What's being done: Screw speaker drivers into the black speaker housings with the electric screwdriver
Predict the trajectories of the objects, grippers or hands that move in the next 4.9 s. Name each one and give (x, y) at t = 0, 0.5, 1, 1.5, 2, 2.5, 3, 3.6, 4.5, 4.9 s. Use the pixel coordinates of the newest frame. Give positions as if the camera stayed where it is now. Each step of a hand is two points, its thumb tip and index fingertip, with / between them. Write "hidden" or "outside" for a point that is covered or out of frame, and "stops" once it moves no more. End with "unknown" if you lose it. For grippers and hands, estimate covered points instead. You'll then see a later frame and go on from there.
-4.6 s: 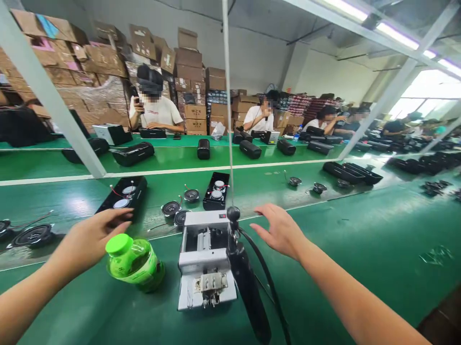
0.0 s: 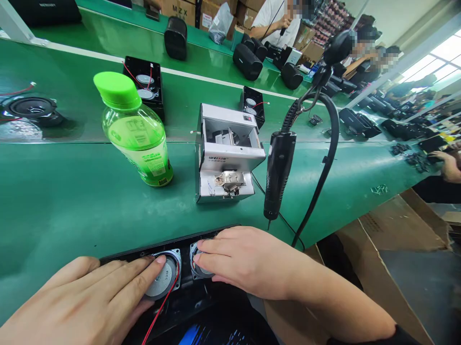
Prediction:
black electric screwdriver: (278, 172) (278, 172) (280, 174) (395, 133) (346, 128) (381, 200) (351, 193) (327, 197) hidden hidden
black speaker housing: (176, 273) (176, 273) (176, 273) (177, 268) (175, 271) (178, 273) (178, 274) (176, 277) (142, 255) (176, 269)
round speaker driver with wire: (202, 259) (202, 258) (205, 254) (208, 254) (207, 255) (204, 255) (204, 259) (206, 257) (209, 254) (209, 252)
right hand: (207, 276)/(201, 268) (202, 290)/(197, 263) (282, 158)/(262, 166) unknown

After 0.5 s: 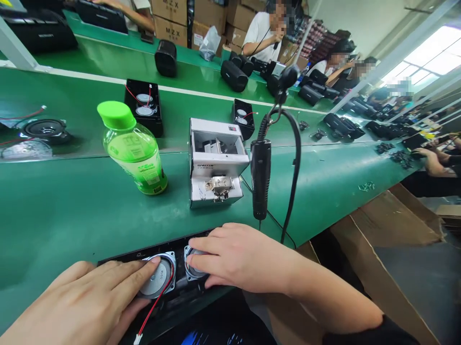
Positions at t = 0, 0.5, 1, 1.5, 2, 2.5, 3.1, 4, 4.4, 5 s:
black electric screwdriver: (260, 177) (266, 177) (331, 136) (300, 135) (327, 190) (302, 185) (285, 191) hidden hidden (285, 133)
black speaker housing: (175, 273) (175, 273) (170, 268) (170, 272) (172, 274) (172, 274) (170, 278) (139, 260) (170, 271) (167, 274)
right hand: (196, 289)/(191, 264) (262, 163)/(249, 170) (409, 125)/(279, 128) (361, 114)/(265, 122) (408, 187)/(254, 180) (358, 173)/(248, 179) (321, 200)/(234, 187) unknown

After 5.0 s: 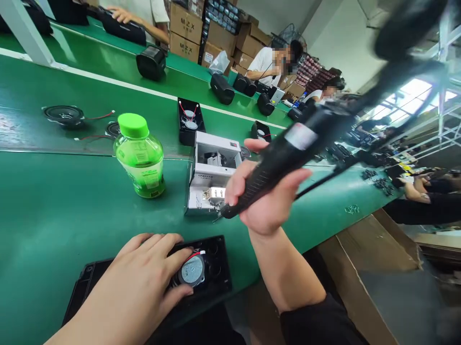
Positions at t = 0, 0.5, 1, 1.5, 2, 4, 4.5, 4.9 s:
black electric screwdriver: (281, 161) (309, 273) (294, 269) (273, 341) hidden hidden (308, 202) (285, 157)
black speaker housing: (155, 283) (149, 283) (150, 285) (154, 286) (155, 280) (157, 289) (166, 282) (173, 277)
round speaker driver with wire: hidden hidden hidden hidden hidden (136, 286) (148, 278) (156, 272)
round speaker driver with wire: (192, 269) (192, 267) (192, 267) (195, 268) (192, 267) (184, 276) (193, 267) (200, 261)
left hand: (178, 279)/(192, 256) (180, 276)/(193, 259) (178, 279)/(194, 260) (180, 279)/(193, 261) (177, 276)/(193, 259) (139, 319)/(149, 272) unknown
right hand: (338, 159)/(257, 143) (337, 284)/(258, 250) (332, 292)/(251, 245) (238, 313)/(208, 321) unknown

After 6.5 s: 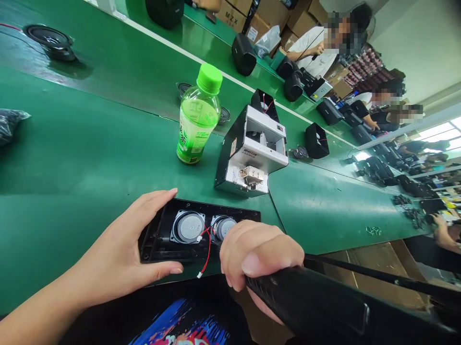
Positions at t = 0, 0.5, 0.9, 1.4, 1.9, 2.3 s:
black electric screwdriver: (324, 307) (369, 203) (398, 137) (426, 174) (350, 164) (392, 162)
left hand: (180, 255)/(174, 191) (171, 255)/(175, 199) (176, 230)/(186, 214) (176, 233)/(184, 219) (179, 236)/(183, 221) (175, 237)/(182, 220)

